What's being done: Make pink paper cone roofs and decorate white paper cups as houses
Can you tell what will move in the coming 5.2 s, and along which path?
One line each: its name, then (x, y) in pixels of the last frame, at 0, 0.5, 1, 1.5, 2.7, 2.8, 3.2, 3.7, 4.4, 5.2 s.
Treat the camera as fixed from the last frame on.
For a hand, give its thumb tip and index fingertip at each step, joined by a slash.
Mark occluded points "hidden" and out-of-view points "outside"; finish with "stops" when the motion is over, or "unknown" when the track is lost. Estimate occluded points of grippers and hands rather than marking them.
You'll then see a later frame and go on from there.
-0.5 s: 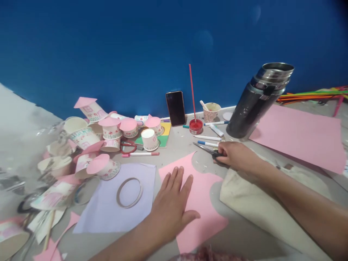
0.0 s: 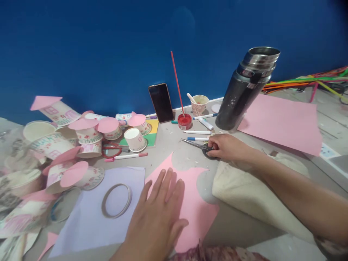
pink paper sheet with curved cutouts: (182, 203) (187, 204) (189, 198) (193, 197) (193, 204) (193, 204) (192, 205) (180, 186) (177, 195) (177, 195)
left hand: (183, 215)/(182, 182) (196, 221)/(193, 187) (202, 218)/(192, 180) (207, 224)/(192, 181) (195, 214)/(194, 187) (193, 211)/(194, 187) (198, 221)/(194, 188) (188, 227)/(184, 220) (102, 206)/(111, 202) (122, 173)/(115, 152)
right hand: (211, 152)/(212, 151) (211, 150)/(213, 150) (205, 149)/(208, 153) (198, 160)/(201, 165) (173, 183)/(173, 183) (173, 186)/(174, 186) (172, 186)/(173, 189) (176, 196)/(180, 202) (180, 205)/(186, 210) (176, 208)/(184, 214)

